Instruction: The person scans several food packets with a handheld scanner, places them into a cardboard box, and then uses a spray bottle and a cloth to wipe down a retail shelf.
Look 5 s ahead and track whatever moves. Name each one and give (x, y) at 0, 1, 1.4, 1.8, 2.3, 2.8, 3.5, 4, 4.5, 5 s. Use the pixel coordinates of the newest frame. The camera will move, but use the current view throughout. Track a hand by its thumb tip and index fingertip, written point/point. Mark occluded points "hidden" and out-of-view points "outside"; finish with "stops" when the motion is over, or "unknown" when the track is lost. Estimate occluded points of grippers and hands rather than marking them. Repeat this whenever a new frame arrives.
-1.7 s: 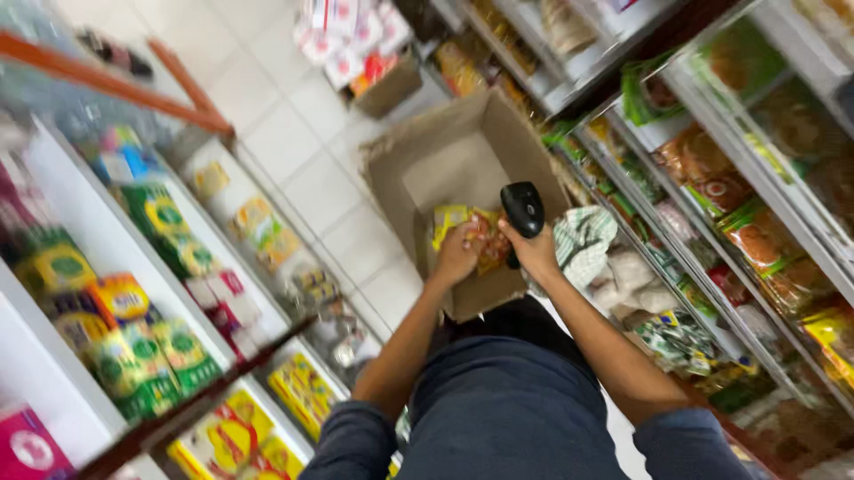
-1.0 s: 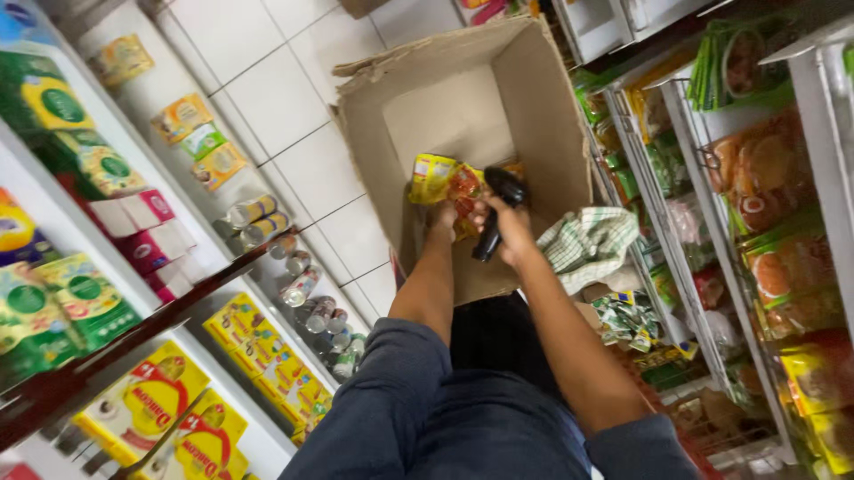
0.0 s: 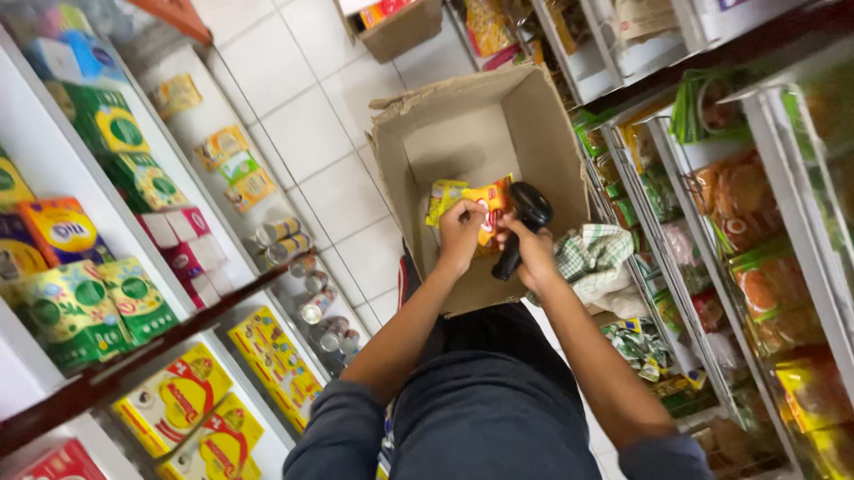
black handheld barcode scanner: (524, 217) (615, 307) (595, 311) (573, 318) (603, 286) (618, 309) (600, 297) (600, 297) (579, 273) (608, 295)
green and white checked cloth: (595, 264) (595, 264) (595, 264) (595, 264) (570, 267) (575, 267) (557, 260) (551, 287) (613, 238) (595, 247)
orange and yellow Sasa packet: (486, 209) (551, 278) (534, 273) (510, 259) (499, 263) (506, 243) (505, 243) (531, 267) (529, 245) (551, 253)
left hand: (483, 211)/(484, 214) (521, 320)/(525, 269) (516, 263)/(529, 263) (496, 245)/(490, 263) (506, 265)/(506, 249) (505, 244)/(514, 240) (497, 229)/(512, 217) (529, 248)/(542, 247) (529, 251)/(530, 230) (554, 267)/(558, 256)
right hand: (508, 218)/(507, 217) (563, 300)/(582, 294) (557, 319)/(558, 310) (541, 337)/(549, 332) (573, 294)/(594, 287) (585, 316)/(610, 304) (570, 307)/(604, 287) (569, 320)/(581, 301) (563, 295)/(582, 274) (583, 303)/(623, 288)

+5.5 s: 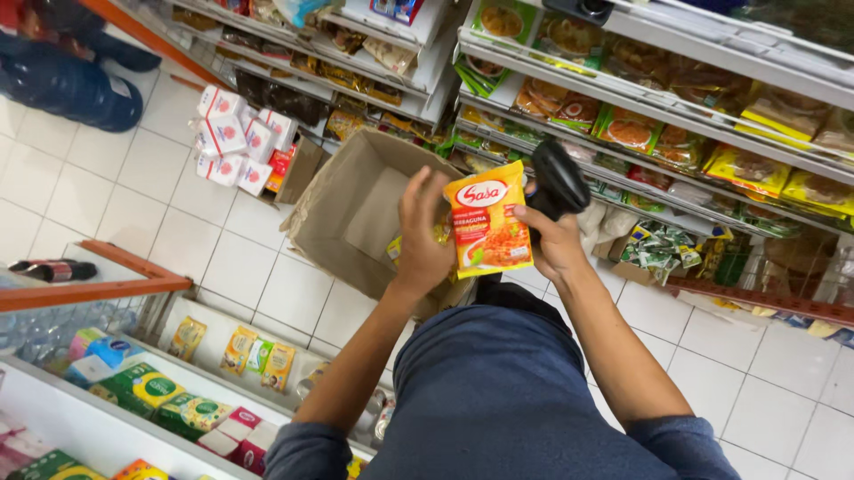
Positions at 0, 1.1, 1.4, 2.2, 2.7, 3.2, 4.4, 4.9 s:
black handheld barcode scanner: (556, 183) (772, 136) outside outside (683, 76) (462, 213) (440, 248) (443, 199)
orange and yellow Sasa packet: (488, 220) (743, 31) outside outside hidden hidden hidden hidden
yellow and red Sasa packet: hidden hidden hidden hidden hidden (425, 245) (407, 250) (412, 215)
left hand: (462, 219)/(439, 183) (712, 9)/outside outside outside (619, 68)/(624, 56) (405, 244)/(404, 245) (410, 258)/(409, 255) (425, 244)/(421, 242)
right hand: (516, 214)/(530, 192) (693, 126)/(725, 104) outside outside (626, 85)/(646, 52) (449, 227)/(450, 224) (432, 250)/(431, 254) (422, 224)/(427, 205)

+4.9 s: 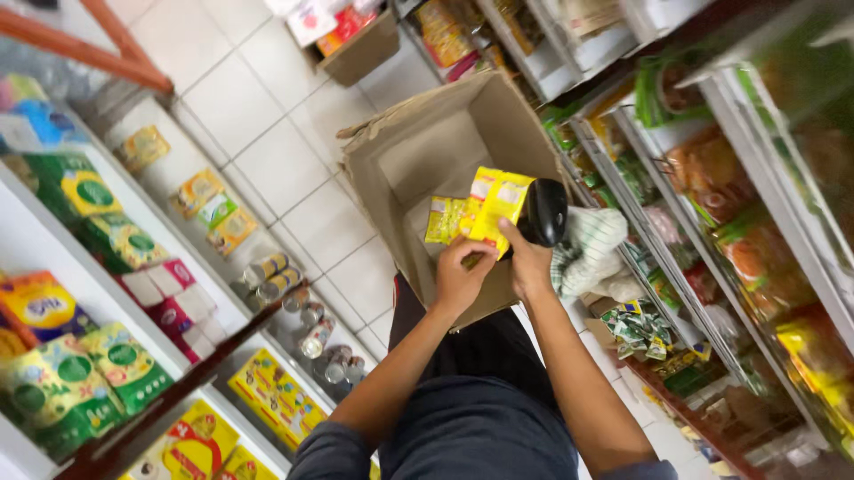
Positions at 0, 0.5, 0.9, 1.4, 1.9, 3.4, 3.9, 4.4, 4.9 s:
black handheld barcode scanner: (542, 213) (575, 276) (609, 290) (580, 326) (612, 319) (824, 375) outside hidden outside
yellow and red Sasa packet: (496, 208) (508, 280) (525, 303) (539, 272) (587, 353) (805, 309) outside hidden hidden
left hand: (497, 252)/(494, 247) (499, 277)/(505, 258) (530, 292)/(528, 277) (537, 272)/(533, 260) (570, 361)/(594, 363) (785, 290)/(782, 256) outside unknown
right hand: (503, 226)/(518, 206) (522, 297)/(540, 256) (563, 295)/(583, 273) (548, 344)/(553, 342) (614, 317)/(593, 308) (754, 355)/(797, 337) outside unknown

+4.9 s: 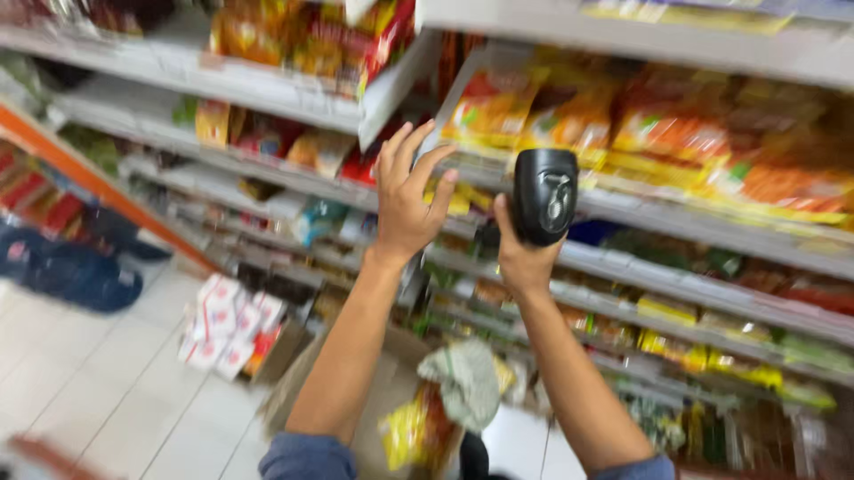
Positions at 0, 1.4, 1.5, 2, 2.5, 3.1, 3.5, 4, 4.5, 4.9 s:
black handheld barcode scanner: (542, 197) (474, 446) (474, 446) (469, 451) (485, 479) (488, 448) (493, 432) (480, 425) (462, 441) (462, 399)
orange and yellow Sasa packet: (431, 420) (434, 416) (439, 415) (416, 411) outside (441, 459) (438, 465) (421, 449) (419, 442) (412, 443)
left hand: (455, 170)/(452, 147) (433, 414)/(433, 404) (435, 415)/(435, 407) (415, 414)/(413, 412) outside outside/(432, 460) (430, 441)/(432, 439) (426, 438)/(416, 422) (425, 429)/(416, 416) (404, 433)/(407, 424)
right hand: (499, 197)/(526, 175) (458, 462)/(458, 456) (456, 459)/(457, 454) (452, 470)/(453, 462) outside (469, 460)/(473, 451) (474, 447)/(478, 433) (461, 443)/(465, 445) (448, 466)/(453, 466) (457, 421)/(468, 390)

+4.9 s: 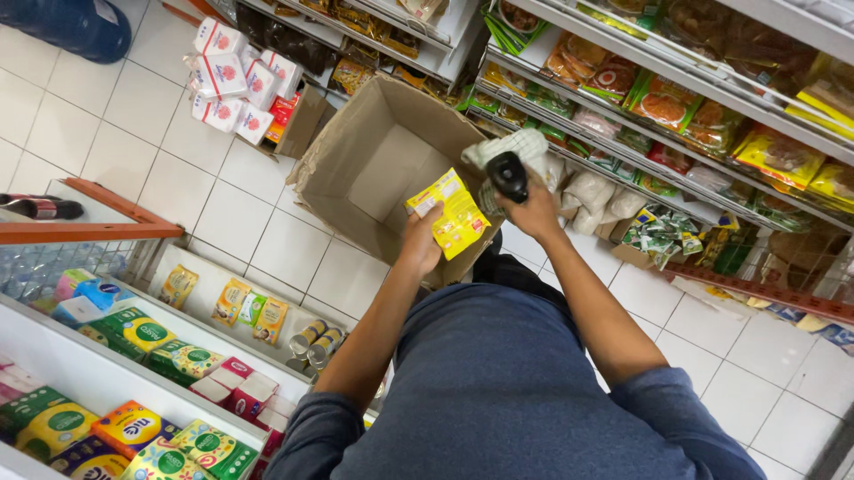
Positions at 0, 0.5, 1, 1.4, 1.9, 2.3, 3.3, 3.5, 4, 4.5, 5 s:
black handheld barcode scanner: (507, 177) (528, 192) (480, 226) (550, 174) (538, 192) (518, 192) (643, 165) (665, 162) (785, 104) outside outside
green and white checked cloth: (514, 151) (481, 182) (489, 174) (509, 161) (518, 171) (530, 162) (554, 181) (561, 187) stops
orange and yellow Sasa packet: (448, 213) (450, 199) (452, 156) (477, 197) (447, 187) (463, 186) (561, 178) (568, 162) (694, 11) outside outside
left hand: (439, 204)/(442, 196) (431, 187)/(448, 179) (428, 166)/(450, 167) (443, 167)/(466, 163) (414, 169)/(430, 161) (436, 177)/(436, 168) (512, 178)/(524, 152) (548, 156)/(547, 139) outside outside outside
right hand: (497, 199)/(516, 169) (506, 217)/(520, 191) (484, 239)/(486, 211) (521, 200)/(529, 170) (533, 211)/(544, 190) (508, 214)/(512, 192) (577, 183)/(604, 162) (596, 168)/(616, 150) (688, 117)/(743, 77) (802, 16)/outside outside

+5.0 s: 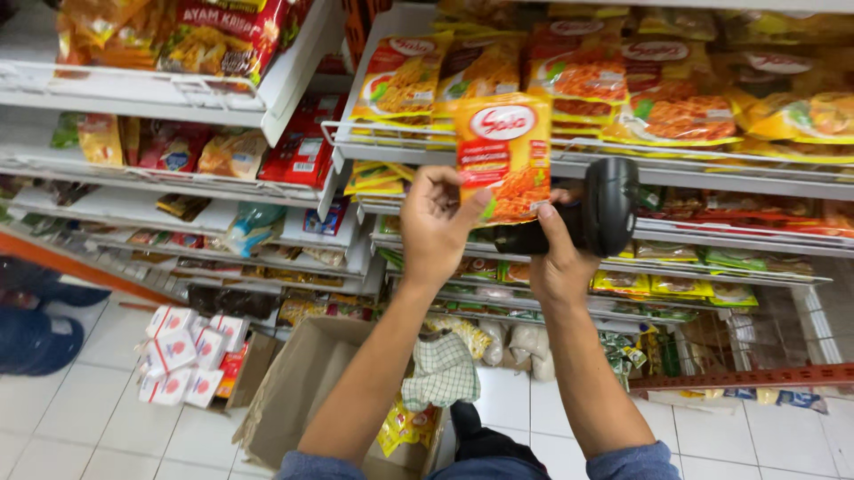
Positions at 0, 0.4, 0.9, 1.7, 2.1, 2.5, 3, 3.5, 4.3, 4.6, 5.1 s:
black handheld barcode scanner: (598, 211) (666, 188) (717, 189) (735, 145) (698, 107) (669, 99) (657, 117) (462, 290) (404, 398) (413, 408) (421, 413)
orange and yellow Sasa packet: (503, 159) (575, 115) (641, 120) (641, 97) (599, 55) (599, 49) (594, 51) hidden hidden hidden hidden
left hand: (486, 193)/(462, 179) (549, 178)/(534, 132) (560, 140)/(570, 115) (558, 136)/(567, 102) (567, 107)/(553, 85) (564, 80)/(559, 72) (554, 102)/(554, 67) (413, 307)/(414, 296) (380, 419)/(375, 422) (417, 421)/(416, 425) (427, 417)/(425, 417)
right hand: (542, 211)/(567, 200) (602, 181)/(632, 172) (650, 171)/(690, 162) (663, 138)/(707, 119) (634, 116)/(667, 81) (611, 118)/(643, 81) (604, 131)/(633, 103) (436, 308)/(436, 279) (395, 410)/(398, 410) (407, 422)/(415, 427) (414, 428)/(420, 432)

